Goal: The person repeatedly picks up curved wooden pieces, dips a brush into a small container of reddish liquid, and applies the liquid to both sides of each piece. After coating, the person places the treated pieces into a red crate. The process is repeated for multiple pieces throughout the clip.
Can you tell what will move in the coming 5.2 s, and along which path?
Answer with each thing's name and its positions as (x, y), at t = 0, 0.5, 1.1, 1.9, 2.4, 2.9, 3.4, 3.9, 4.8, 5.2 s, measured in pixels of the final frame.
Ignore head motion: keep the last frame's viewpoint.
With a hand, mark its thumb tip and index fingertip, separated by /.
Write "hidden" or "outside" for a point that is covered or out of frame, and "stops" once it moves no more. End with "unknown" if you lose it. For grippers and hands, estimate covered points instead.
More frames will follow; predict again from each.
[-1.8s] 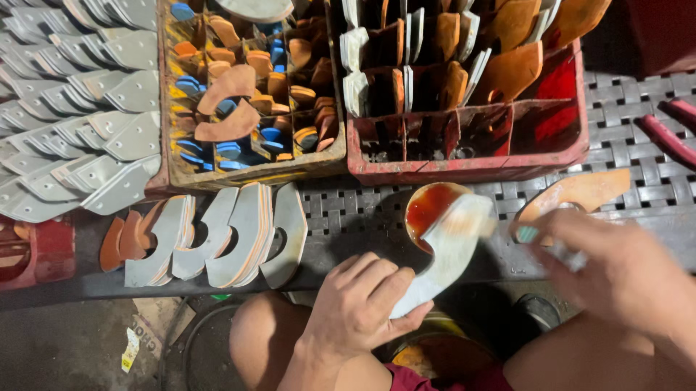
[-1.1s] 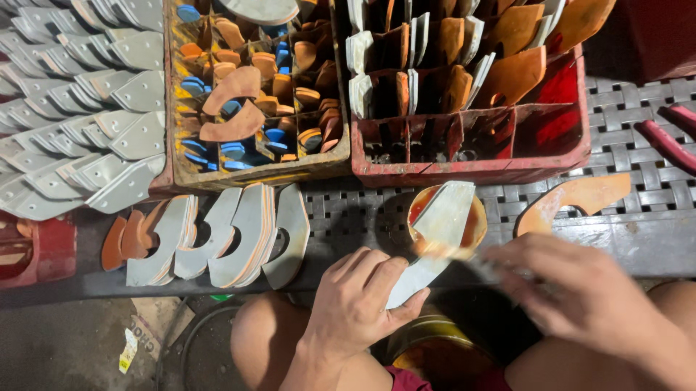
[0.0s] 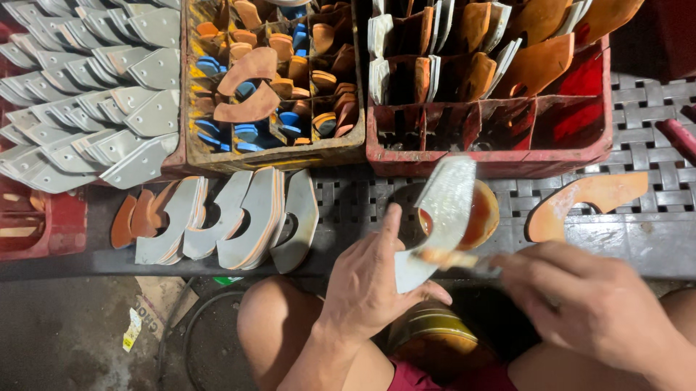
stack of gray curved pieces: (444, 223) (445, 221) (485, 252) (460, 237) (353, 215) (353, 213) (360, 215) (397, 236) (447, 281) (442, 280)
green-handled brush: (487, 266) (463, 277) (584, 347) (573, 264) (493, 213) (518, 243) (490, 270) outside (519, 226) (486, 256)
left hand: (451, 306)/(391, 210) (436, 292)/(390, 207) (456, 328)/(451, 243) (512, 312)/(484, 245) (405, 269)/(381, 227) (401, 265)/(379, 225) (406, 265)/(386, 229) (412, 283)/(420, 246) (448, 334)/(468, 295) (448, 334)/(457, 293)
right hand: (508, 290)/(494, 264) (508, 306)/(483, 281) (530, 360)/(513, 264) (478, 295)/(509, 230) (500, 231)/(519, 216) (526, 267)/(535, 249) (503, 277)/(510, 270) (648, 246)/(643, 219) (522, 249)/(515, 216) (507, 262)/(502, 242)

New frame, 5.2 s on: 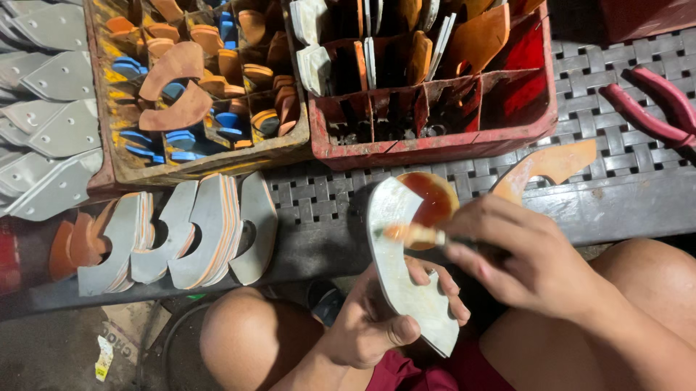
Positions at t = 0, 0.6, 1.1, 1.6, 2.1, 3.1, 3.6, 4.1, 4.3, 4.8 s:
stack of gray curved pieces: (400, 269) (414, 217) (405, 182) (413, 196) (417, 199) (411, 189) (406, 214) (435, 207) (671, 24) outside
green-handled brush: (444, 238) (529, 166) (474, 201) (516, 161) (495, 176) (508, 163) (444, 346) (515, 331) outside (634, 62)
left hand: (410, 326)/(418, 280) (397, 286)/(382, 242) (353, 233)/(373, 194) (358, 239)/(379, 202) (361, 241)/(384, 207) (369, 230)/(379, 196) (394, 260)/(423, 222) (367, 256)/(436, 211) (392, 267)/(444, 228) (425, 292)/(455, 260)
right hand: (465, 241)/(458, 221) (530, 181)/(537, 155) (498, 212)/(489, 195) (524, 188)/(531, 183) (518, 189)/(513, 170) (509, 184)/(522, 155) (453, 287)/(416, 283) (482, 244)/(466, 224) (568, 138)/(593, 95) (581, 31)/outside

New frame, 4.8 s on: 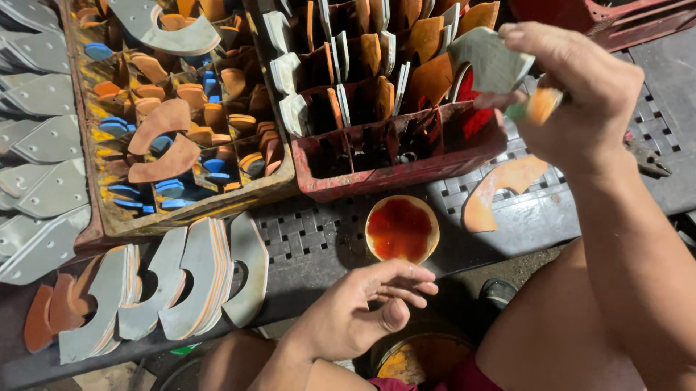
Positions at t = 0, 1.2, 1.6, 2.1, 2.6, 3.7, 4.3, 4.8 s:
stack of gray curved pieces: (492, 56) (466, 63) (468, 66) (449, 80) stops
orange curved piece: (499, 180) (499, 180) (499, 180) (499, 180) (514, 177) (319, 206) (317, 203) (281, 202)
green-handled brush: (538, 105) (478, 82) (473, 87) (572, 121) (505, 204) (415, 235) (447, 241) (421, 280)
left hand: (404, 313)/(429, 282) (423, 329)/(429, 294) (425, 337)/(429, 298) (425, 341)/(421, 301) (436, 303)/(438, 286) (279, 274)/(311, 239) (300, 270)/(299, 231) (289, 251)/(269, 230)
right hand: (497, 85)/(515, 49) (457, 93)/(464, 47) (447, 105)/(457, 55) (529, 106)/(559, 89) (490, 235)/(513, 218) (428, 248)/(430, 215) (454, 258)/(470, 244) (443, 294)/(445, 270)

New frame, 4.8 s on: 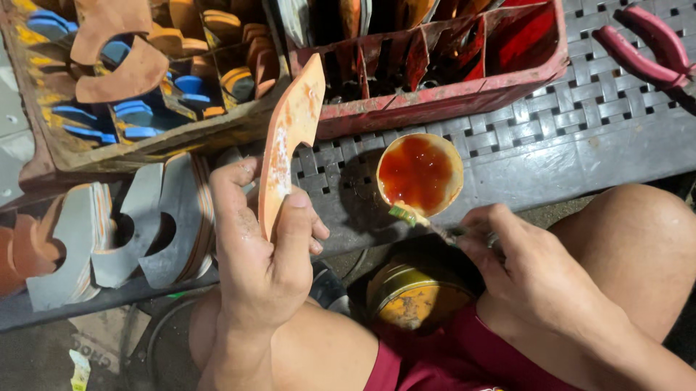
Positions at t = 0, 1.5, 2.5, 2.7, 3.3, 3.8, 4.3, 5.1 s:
orange curved piece: (287, 136) (380, 151) (374, 153) (379, 161) (385, 168) (371, 157) (369, 130) (333, 123)
green-handled brush: (444, 234) (467, 125) (443, 193) (442, 150) (432, 180) (454, 166) (482, 173) (455, 205)
left hand: (299, 197)/(273, 170) (369, 220)/(364, 201) (354, 213)/(355, 209) (343, 237)/(364, 204) (301, 264)/(360, 215) (306, 212)/(348, 206) (334, 240)/(316, 180) (344, 220)/(307, 176)
right hand: (469, 250)/(474, 224) (471, 148)/(477, 134) (484, 213)/(474, 192) (461, 174)/(455, 146) (452, 197)/(442, 178) (468, 179)/(469, 155) (507, 181)/(522, 135) (471, 218)/(475, 204)

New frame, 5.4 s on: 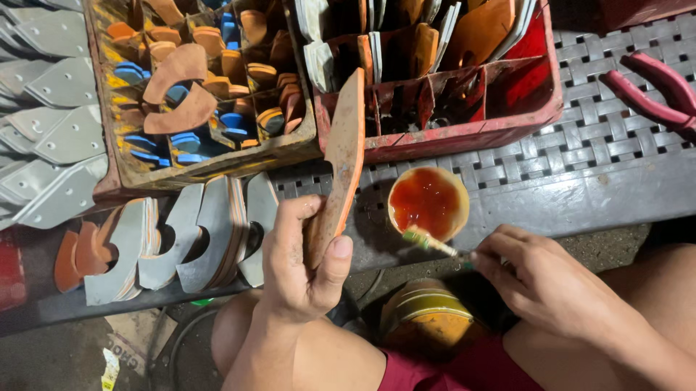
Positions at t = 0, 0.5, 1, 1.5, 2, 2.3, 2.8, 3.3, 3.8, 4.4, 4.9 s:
orange curved piece: (343, 163) (359, 178) (423, 213) (432, 220) (426, 210) (424, 211) (411, 203) (413, 198) (426, 200) (448, 218) (380, 172)
green-handled brush: (455, 252) (527, 266) (497, 174) (516, 194) (449, 237) (455, 236) (477, 205) (439, 254) (593, 160) (499, 270) (505, 198)
left hand: (345, 238)/(322, 208) (362, 249)/(339, 213) (403, 267)/(390, 237) (404, 274)/(395, 248) (400, 270)/(392, 243) (401, 271)/(389, 242) (418, 285)/(372, 202) (422, 288)/(372, 198) (426, 290)/(380, 196) (445, 315)/(386, 185) (410, 245)/(400, 203)
right hand: (482, 262)/(485, 257) (538, 264)/(521, 252) (524, 201)/(515, 176) (535, 222)/(518, 199) (496, 252)/(477, 225) (508, 251)/(490, 226) (500, 235)/(486, 220) (491, 267)/(474, 253) (513, 231)/(500, 197) (477, 272)/(486, 248) (517, 227)/(538, 202)

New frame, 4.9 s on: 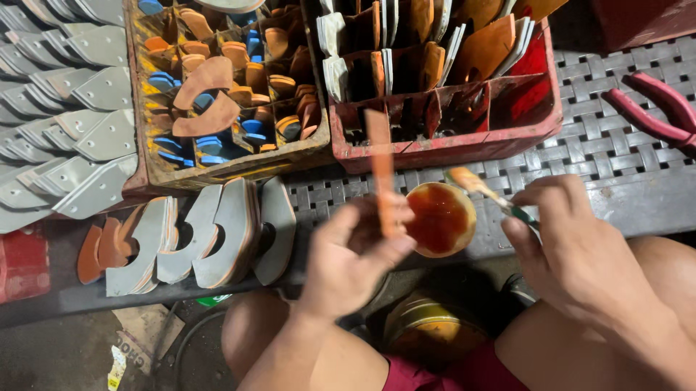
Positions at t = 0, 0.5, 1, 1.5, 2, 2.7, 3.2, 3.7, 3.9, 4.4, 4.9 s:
orange curved piece: (383, 174) (326, 170) (316, 164) (314, 160) (381, 197) (434, 242) (429, 244) (417, 228) (415, 209) (416, 207) (423, 213)
green-handled brush: (502, 202) (454, 213) (465, 246) (460, 275) (475, 237) (500, 171) (472, 225) (527, 167) (536, 180) (514, 175) (481, 216)
left hand: (409, 241)/(401, 203) (360, 213)/(353, 173) (351, 203)/(345, 167) (347, 204)/(340, 170) (387, 234)/(404, 205) (425, 290)/(451, 270) (422, 291)/(448, 260) (427, 279)/(446, 247) (401, 257)/(392, 223) (381, 247)/(387, 208) (384, 248)/(393, 210)
right hand: (514, 230)/(534, 206) (463, 228)/(468, 202) (478, 265)/(491, 244) (483, 287)/(486, 284) (564, 232)/(551, 217) (510, 200)/(504, 170) (503, 232)/(490, 201) (530, 190)/(532, 160) (547, 197)/(551, 170) (521, 206)/(513, 178) (502, 228)/(499, 218)

